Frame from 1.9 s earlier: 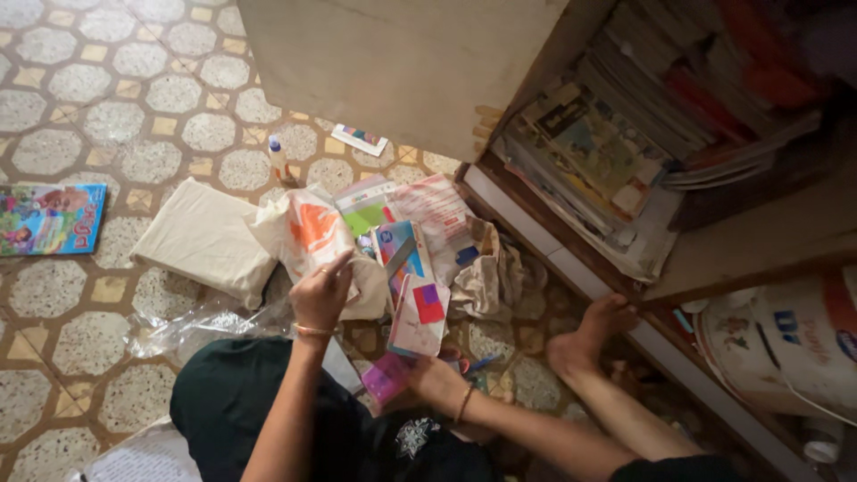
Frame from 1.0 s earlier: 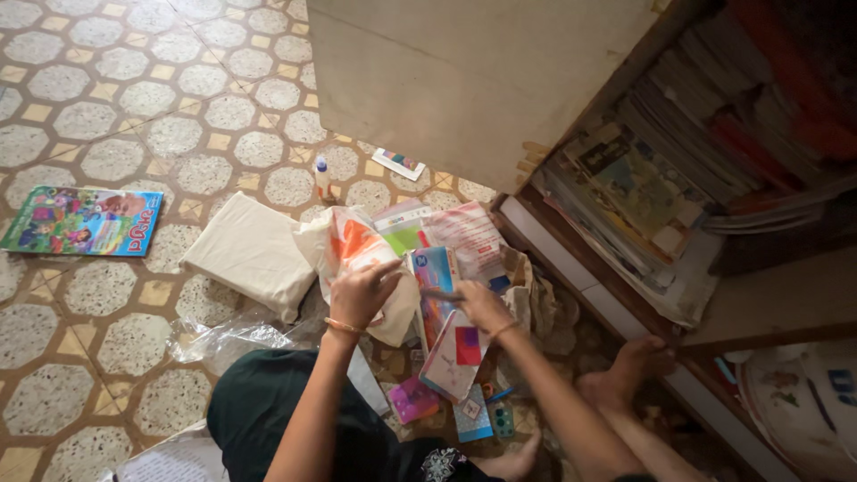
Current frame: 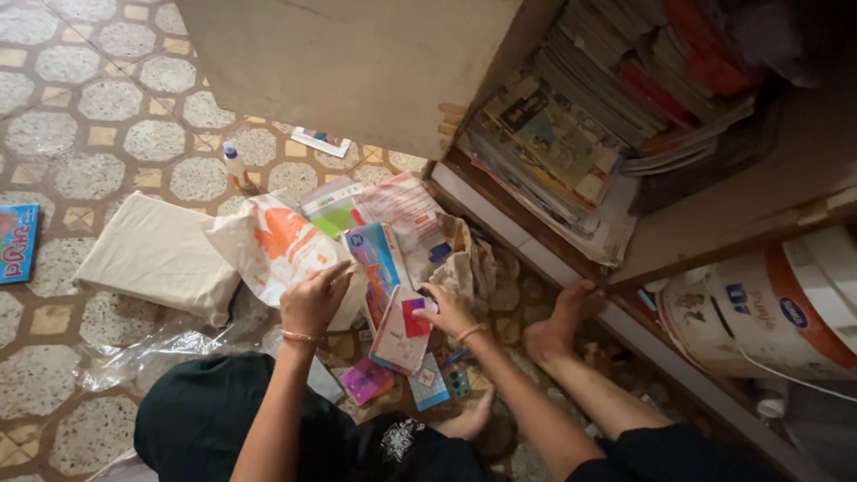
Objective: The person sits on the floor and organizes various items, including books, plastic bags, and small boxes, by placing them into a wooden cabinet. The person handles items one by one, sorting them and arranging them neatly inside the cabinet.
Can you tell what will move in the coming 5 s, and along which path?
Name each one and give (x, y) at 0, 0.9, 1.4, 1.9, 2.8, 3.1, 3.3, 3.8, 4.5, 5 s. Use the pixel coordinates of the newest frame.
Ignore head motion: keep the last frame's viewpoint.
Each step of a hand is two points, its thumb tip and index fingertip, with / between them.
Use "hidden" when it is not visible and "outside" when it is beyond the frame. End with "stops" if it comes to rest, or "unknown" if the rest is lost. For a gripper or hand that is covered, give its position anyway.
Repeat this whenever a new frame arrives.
white plastic bag with orange print: (285, 252) (294, 242) (310, 247) (289, 252) stops
long blue and orange stationery box: (379, 270) (379, 270) (379, 270) (379, 270) (403, 269) (439, 291) (439, 318) (357, 229) (331, 242) (354, 249)
white and pink notepad: (400, 337) (449, 273) (401, 295) (401, 295) (418, 291) (401, 278) (392, 270) (358, 243) (333, 256) (358, 260)
small red square pad: (416, 317) (474, 268) (408, 276) (408, 276) (423, 277) (426, 273) (428, 271) (434, 262) (434, 262) (423, 268)
magenta plastic case: (366, 380) (366, 380) (366, 380) (375, 369) (390, 322) (385, 313) (382, 308) (370, 290) (345, 301) (376, 300)
small white eraser: hidden hidden hidden (369, 336) (369, 336) (369, 336) (369, 336) (369, 336) (408, 291) (432, 265)
left hand: (349, 276)/(345, 262) (343, 245)/(340, 237) (381, 309)/(371, 305) (383, 378)/(365, 365) (387, 312)/(369, 312) (400, 300)/(393, 274) (393, 300)/(401, 279) (366, 276)/(355, 262) (336, 281)/(338, 270) (365, 282)/(365, 279)
right hand: (416, 310)/(423, 283) (476, 265)/(474, 258) (422, 262)/(430, 242) (418, 302)/(428, 285) (416, 305)/(413, 302) (430, 300)/(426, 293) (409, 313)/(405, 301) (402, 319)/(398, 308) (377, 328)/(382, 317) (428, 269)/(431, 257)

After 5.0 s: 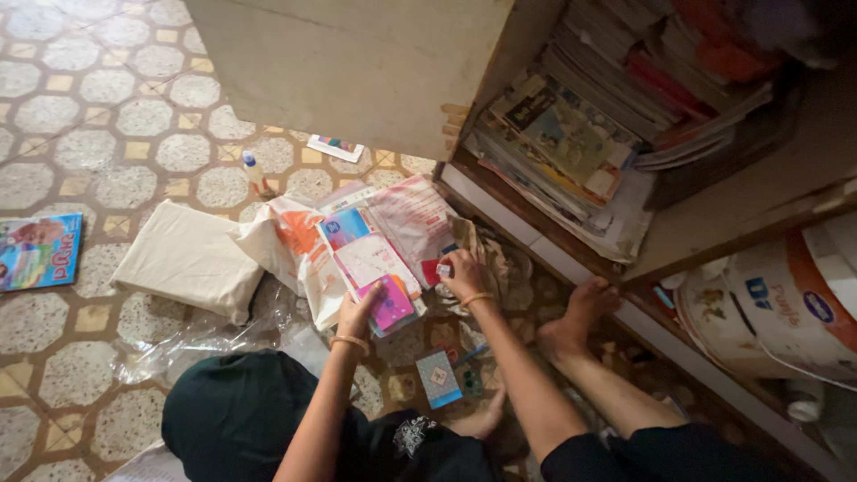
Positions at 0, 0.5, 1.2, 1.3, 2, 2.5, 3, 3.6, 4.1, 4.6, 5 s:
white plastic bag with orange print: (295, 249) (295, 249) (295, 249) (295, 249) (295, 249) (295, 249) (295, 249) (313, 255) (305, 254) (302, 249) (306, 239)
long blue and orange stationery box: (360, 252) (359, 256) (362, 244) (360, 245) (383, 257) (434, 234) (433, 238) (419, 279) (386, 301) (350, 270) hidden
white and pink notepad: (370, 264) (368, 267) (376, 256) (375, 257) (400, 267) (450, 245) (449, 249) (438, 286) (404, 303) (364, 278) hidden
small red square pad: (433, 272) (442, 261) (397, 280) (392, 280) (429, 290) (479, 275) (483, 279) (479, 302) (441, 314) (377, 284) hidden
magenta plastic case: (387, 303) (389, 303) (399, 308) (400, 308) (429, 313) (468, 294) (468, 300) (477, 319) (447, 329) (383, 303) hidden
small white eraser: (445, 269) (452, 262) (409, 287) (408, 290) hidden hidden hidden hidden hidden hidden hidden
left hand: (377, 285)/(377, 282) (371, 283)/(376, 283) (389, 287)/(385, 276) (389, 288)/(383, 276) (417, 290)/(406, 279) (433, 350)/(420, 337) (437, 284)/(433, 275) (343, 309)/(329, 291) (340, 295)/(340, 289) (348, 293)/(349, 284) (358, 300)/(360, 279)
right hand: (441, 273)/(444, 262) (445, 267)/(450, 254) (395, 293)/(413, 269) (416, 278)/(438, 253) (440, 304)/(429, 300) (482, 293)/(474, 284) (483, 296)/(472, 285) (488, 304)/(474, 293) (457, 316)/(446, 310) (397, 295)/(388, 286) (364, 261)/(349, 264)

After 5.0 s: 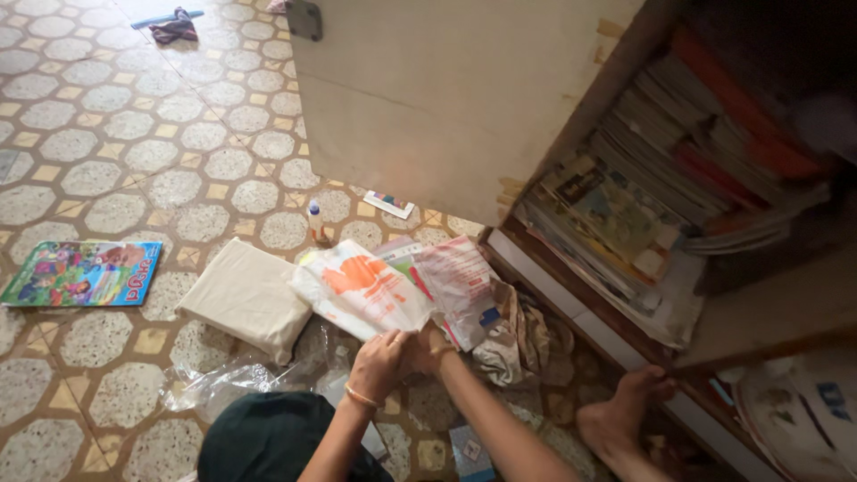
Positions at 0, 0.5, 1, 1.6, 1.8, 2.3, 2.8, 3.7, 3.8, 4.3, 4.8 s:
small blue patterned box: (470, 453) (470, 453) (470, 453) (470, 453) (470, 453) (470, 453) (470, 453) (446, 363) (444, 359) (446, 361) (471, 386)
small orange plastic item: (483, 422) (483, 422) (483, 422) (483, 422) (483, 422) (483, 422) (483, 422) (466, 402) (465, 399) (485, 386) (481, 392)
left hand: (407, 353)/(412, 333) (404, 337)/(408, 328) (307, 251)/(293, 243) (310, 243)/(308, 245) (306, 242)/(297, 232) (407, 311)/(397, 272) (430, 366)/(432, 324) (457, 382)/(435, 363) (453, 371)/(441, 367) (445, 359)/(455, 362) (475, 402)/(467, 390)
right hand: (409, 314)/(395, 316) (423, 309)/(417, 313) (457, 318)/(449, 319) (422, 321)/(418, 324) (429, 318)/(424, 321) (492, 343)/(484, 343) (504, 440)/(505, 423) (478, 408)/(481, 389) (471, 399)/(474, 382) (491, 386)/(489, 381) (480, 385)/(479, 368)

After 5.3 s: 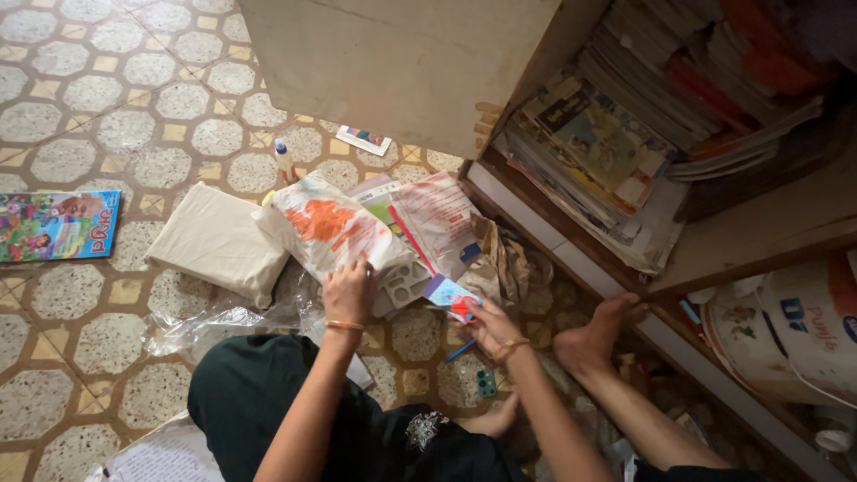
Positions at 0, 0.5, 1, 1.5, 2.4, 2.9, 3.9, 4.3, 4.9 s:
white plastic bag with orange print: (328, 232) (326, 223) (323, 221) (330, 228) (340, 239) (338, 238) (337, 243) (337, 241) (347, 243)
small blue patterned box: (451, 296) (398, 263) hidden hidden hidden hidden hidden hidden hidden
small orange plastic item: (463, 308) (390, 277) hidden hidden hidden hidden hidden hidden hidden
blue pen: (461, 351) (461, 351) (461, 351) (461, 351) (436, 301) (411, 304) hidden hidden hidden
left hand: (370, 271)/(367, 262) (377, 265)/(376, 261) (381, 263)/(380, 259) (390, 272)/(389, 267) (421, 293)/(416, 284) (332, 249)/(341, 245) (347, 261)/(348, 255) (338, 254)/(339, 249) (322, 254)/(325, 249)
right hand: (470, 303)/(460, 298) (393, 265)/(389, 262) (375, 275)/(373, 265) (433, 304)/(438, 298) (445, 304)/(439, 310) (445, 312)/(438, 307) (395, 282)/(401, 283) (362, 285)/(363, 304) (370, 283)/(372, 291)

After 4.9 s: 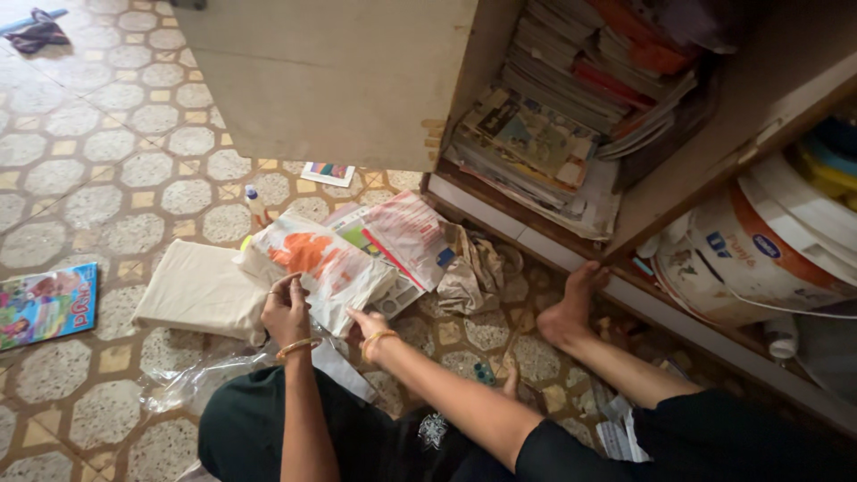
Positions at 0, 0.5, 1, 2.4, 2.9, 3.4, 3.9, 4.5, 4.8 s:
white plastic bag with orange print: (317, 270) (301, 259) (391, 285) (626, 175) (622, 174) (610, 182) (613, 153) (548, 114) (558, 92)
left hand: (295, 282)/(297, 277) (293, 284)/(315, 280) (373, 281)/(386, 280) (628, 195)/(608, 168) (612, 202)/(571, 179) (605, 220)/(564, 207) (592, 184)/(596, 160) (508, 78)/(471, 78) (547, 120)/(502, 95)
right hand: (346, 305)/(350, 312) (340, 268)/(343, 274) (429, 285)/(429, 283) (613, 227)/(622, 230) (604, 232)/(602, 239) (589, 242)/(595, 240) (622, 227)/(627, 215) (613, 225)/(606, 216) (598, 219)/(584, 219)

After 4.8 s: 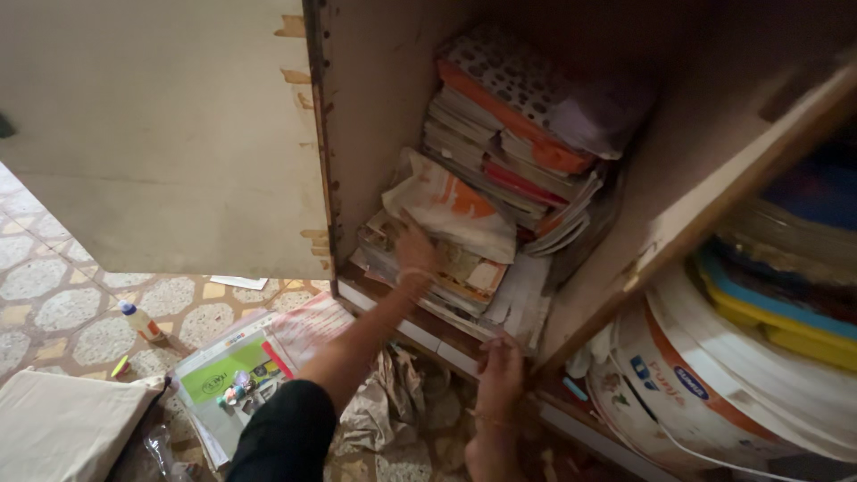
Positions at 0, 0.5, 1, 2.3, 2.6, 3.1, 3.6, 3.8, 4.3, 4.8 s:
small yellow disc: (120, 364) (120, 364) (120, 364) (120, 364) (143, 363) (183, 360) (293, 409) (302, 412) (416, 326) (528, 284)
left hand: (443, 235)/(396, 212) (466, 244)/(422, 204) (421, 317)/(406, 280) (133, 387)/(105, 372) (134, 363)/(137, 354) (187, 361)/(188, 360) (285, 417)/(295, 414) (297, 420)/(304, 419) (287, 411)/(301, 411) (294, 416)/(302, 415)
right hand: (500, 342)/(488, 340) (497, 350)/(486, 346) (372, 395)/(385, 375) (309, 412)/(317, 381) (307, 413)/(308, 386) (296, 412)/(299, 386) (305, 413)/(304, 402) (307, 416)/(311, 405) (427, 337)/(433, 323) (532, 281)/(535, 275)

